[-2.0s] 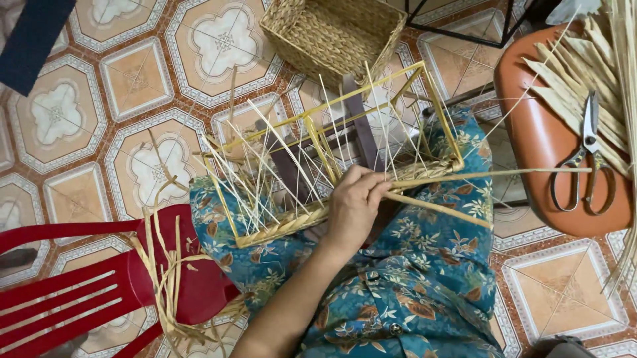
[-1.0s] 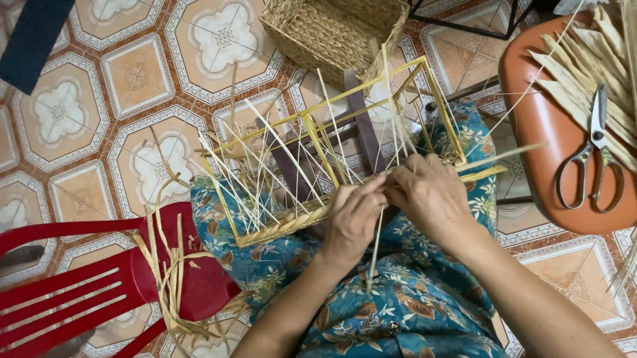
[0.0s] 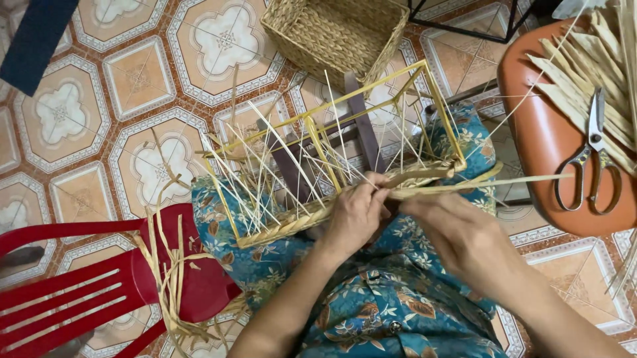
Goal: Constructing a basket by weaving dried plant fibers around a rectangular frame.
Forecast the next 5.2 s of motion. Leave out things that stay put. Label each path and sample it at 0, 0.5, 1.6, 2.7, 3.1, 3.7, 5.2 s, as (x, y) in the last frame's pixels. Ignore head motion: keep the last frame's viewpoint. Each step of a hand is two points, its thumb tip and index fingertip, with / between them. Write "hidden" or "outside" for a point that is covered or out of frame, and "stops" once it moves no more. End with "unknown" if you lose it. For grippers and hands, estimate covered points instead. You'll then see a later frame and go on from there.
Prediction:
left hand: (386, 190)/(385, 183) (388, 181)/(387, 179) (399, 179)/(394, 174) (411, 190)/(411, 178) (401, 187)/(399, 180) (398, 185)/(400, 178) (420, 197)/(413, 178)
right hand: (420, 218)/(410, 201) (415, 192)/(405, 173) (478, 227)/(472, 218) (429, 186)/(437, 173) (437, 199)/(430, 179) (465, 175)/(460, 171) (461, 194)/(480, 183)

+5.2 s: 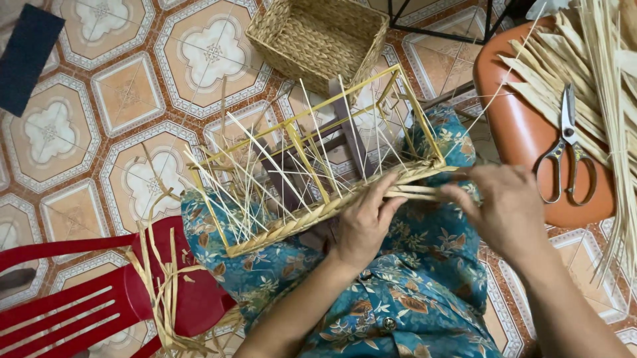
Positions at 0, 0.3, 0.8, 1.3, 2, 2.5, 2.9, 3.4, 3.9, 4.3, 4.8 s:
left hand: (403, 197)/(395, 178) (395, 177)/(397, 170) (398, 181)/(397, 178) (406, 170)/(406, 172) (416, 175)/(412, 164) (411, 173)/(410, 167) (416, 174)/(412, 172) (417, 167)/(416, 167) (419, 166)/(423, 167) (425, 173)/(428, 168) (416, 182)/(406, 174)
right hand: (444, 192)/(462, 179) (431, 202)/(437, 189) (431, 189)/(420, 172) (420, 175)/(415, 155) (431, 168)/(435, 164) (459, 201)/(455, 187) (447, 189)/(442, 176) (456, 158)/(450, 159) (467, 168)/(458, 169) (459, 158)/(459, 149) (457, 163)/(458, 172)

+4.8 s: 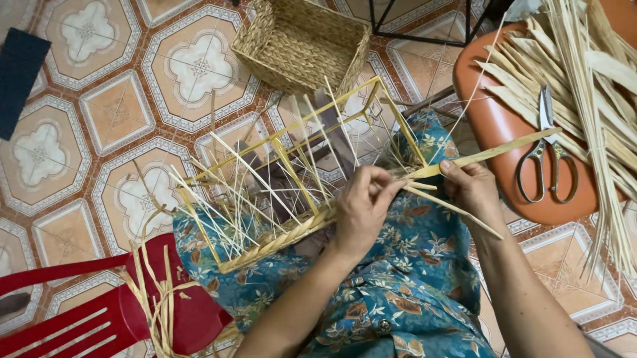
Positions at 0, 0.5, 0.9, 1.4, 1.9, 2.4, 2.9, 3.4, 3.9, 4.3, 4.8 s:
left hand: (404, 185)/(394, 178) (411, 171)/(408, 167) (420, 177)/(417, 166) (415, 171)/(409, 169) (416, 169)/(407, 172) (415, 170)/(405, 173) (414, 168)/(407, 172) (414, 171)/(416, 171) (413, 179)/(412, 170) (413, 173)/(417, 162) (416, 170)/(418, 162)
right hand: (445, 164)/(446, 173) (455, 198)/(448, 197) (431, 175)/(429, 168) (436, 169)/(435, 152) (443, 214)/(436, 208) (419, 159)/(424, 156) (426, 161)/(417, 161) (422, 159)/(414, 163) (438, 157)/(431, 156) (459, 163)/(464, 156) (437, 172)/(432, 172)

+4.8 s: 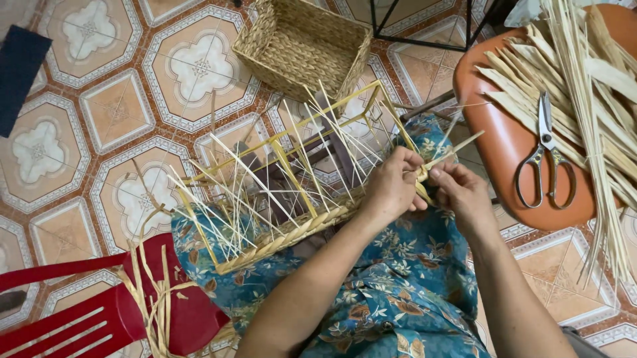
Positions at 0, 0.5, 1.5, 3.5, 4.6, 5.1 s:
partly woven basket with yellow wire frame: (299, 179) (299, 179) (304, 180) (311, 181) stops
long dried plant fiber strip: hidden hidden hidden (199, 261) (376, 222) (274, 304)
long dried plant fiber strip: hidden hidden hidden hidden (160, 262) (151, 246)
left hand: (416, 170)/(418, 162) (413, 169)/(416, 160) (417, 179)/(418, 161) (194, 287)/(211, 285) (166, 271)/(161, 276) (175, 286)/(187, 274)
right hand: (436, 173)/(431, 172) (445, 171)/(440, 175) (437, 164)/(434, 163) (397, 232)/(380, 210) (464, 175)/(459, 184) (312, 259)/(311, 275)

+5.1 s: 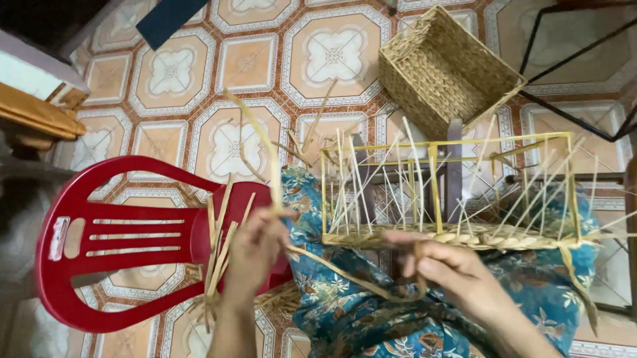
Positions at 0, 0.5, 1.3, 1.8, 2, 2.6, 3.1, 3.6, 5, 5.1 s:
partly woven basket with yellow wire frame: (448, 194) (448, 194) (448, 194) (448, 194) (448, 194) (448, 194) (437, 181) (426, 181) stops
long dried plant fiber strip: (363, 283) (434, 254) (474, 232) (490, 262) (502, 268) outside outside outside outside outside
long dried plant fiber strip: (274, 179) (420, 202) (469, 228) (485, 268) (498, 274) outside outside outside hidden hidden
left hand: (278, 223)/(290, 218) (386, 294)/(390, 278) (470, 225)/(478, 209) (497, 247)/(513, 234) (507, 249)/(521, 242) (560, 270)/(570, 262) (561, 220)/(557, 213) (546, 217)/(542, 206) (556, 221)/(548, 214) (564, 228)/(548, 216)
right hand: (423, 261)/(409, 275) (444, 237)/(426, 237) (477, 244)/(484, 217) (516, 234)/(481, 224) (518, 253)/(475, 252) outside (570, 231)/(562, 228) (549, 222)/(545, 220) (577, 234)/(576, 227) (565, 228)/(566, 221)

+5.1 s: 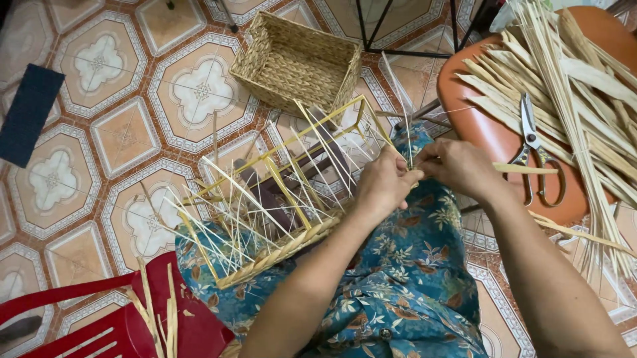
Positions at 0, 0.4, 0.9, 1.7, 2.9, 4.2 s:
partly woven basket with yellow wire frame: (296, 193) (272, 187) (257, 154) (284, 248) (274, 252) (267, 248)
long dried plant fiber strip: (577, 234) (548, 225) (290, 150) (336, 327) outside outside
left hand: (414, 174)/(401, 169) (384, 143)/(372, 137) (170, 180)/(149, 164) (235, 331)/(230, 318) (232, 336)/(233, 328) (249, 326)/(246, 316)
right hand: (422, 169)/(422, 162) (427, 160)/(425, 150) (418, 123)/(401, 98) (403, 234)/(389, 205) (268, 333)/(243, 326) (311, 330)/(284, 311)

